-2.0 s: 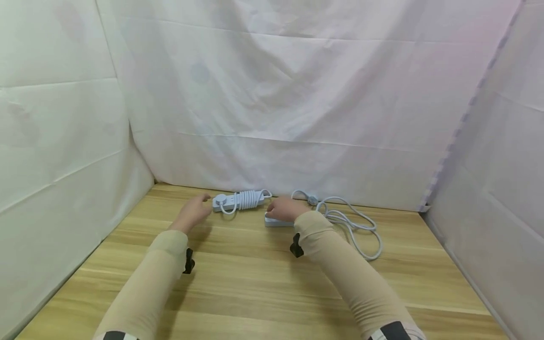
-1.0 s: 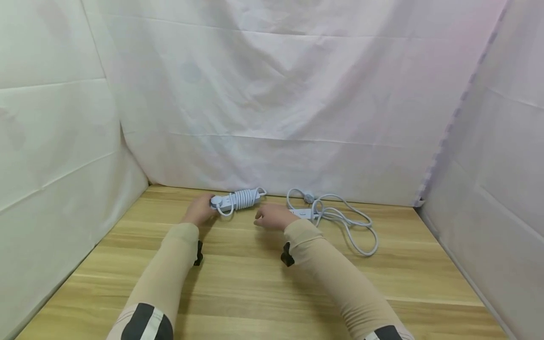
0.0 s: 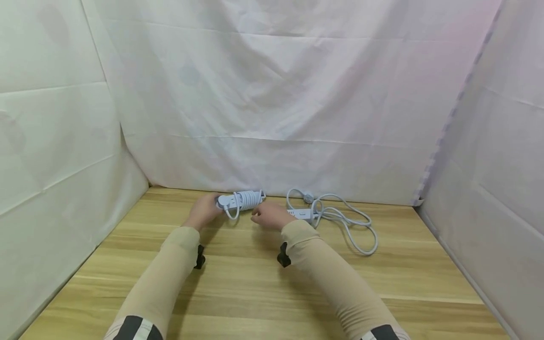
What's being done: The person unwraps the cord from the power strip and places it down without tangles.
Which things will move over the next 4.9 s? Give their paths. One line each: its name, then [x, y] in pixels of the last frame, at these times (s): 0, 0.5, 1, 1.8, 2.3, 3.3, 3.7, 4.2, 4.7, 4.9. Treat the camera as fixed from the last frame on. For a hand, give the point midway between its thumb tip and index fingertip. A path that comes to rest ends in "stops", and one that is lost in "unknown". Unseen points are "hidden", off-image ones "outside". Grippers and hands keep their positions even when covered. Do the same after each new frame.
white power strip with wrapped cord: [240, 200] [241, 198] [241, 193] [250, 191] [255, 194] [268, 208] [275, 212] [276, 217] [274, 214] [272, 214]
left hand: [222, 206] [229, 203] [231, 198] [238, 196] [242, 200] [259, 214] [267, 216] [270, 225] stops
right hand: [251, 218] [247, 212] [244, 206] [244, 196] [241, 202] [257, 219] [262, 225] [265, 230] stops

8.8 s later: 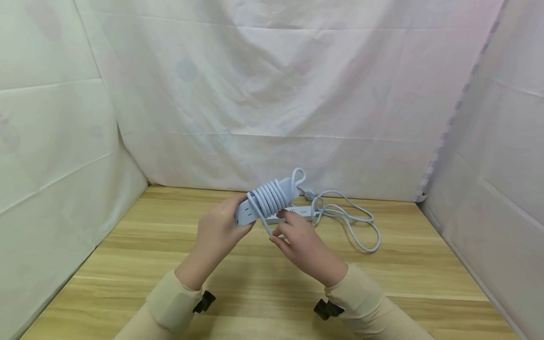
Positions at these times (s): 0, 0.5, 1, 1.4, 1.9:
white power strip with wrapped cord: [265, 201] [262, 205] [260, 207] [258, 209] [261, 214]
left hand: [249, 210] [249, 210] [244, 212] [239, 222] [248, 231]

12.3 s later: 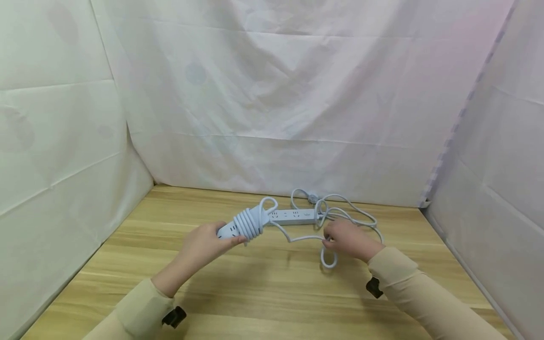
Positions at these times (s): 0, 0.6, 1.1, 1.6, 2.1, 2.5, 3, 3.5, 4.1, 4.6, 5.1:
white power strip with wrapped cord: hidden [241, 221] [246, 218] [251, 221] [254, 223] [253, 221] [252, 218] [248, 221] [248, 232] [252, 248] [247, 249]

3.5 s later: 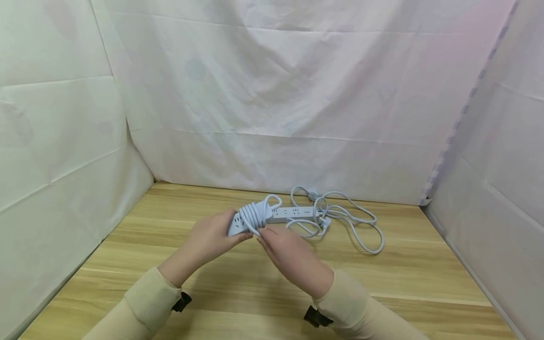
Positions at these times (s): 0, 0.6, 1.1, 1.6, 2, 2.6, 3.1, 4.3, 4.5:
white power strip with wrapped cord: [247, 219] [247, 230] [252, 246] [247, 246] [241, 236] [232, 228] [230, 234] [236, 258] [238, 260]
left hand: [245, 230] [242, 244] [248, 255] [244, 260] [239, 247] [229, 240] [226, 246] [231, 267] [233, 267]
right hand: [258, 240] [270, 238] [287, 230] [299, 237] [298, 245] [307, 262] [325, 252] [330, 210] [323, 208]

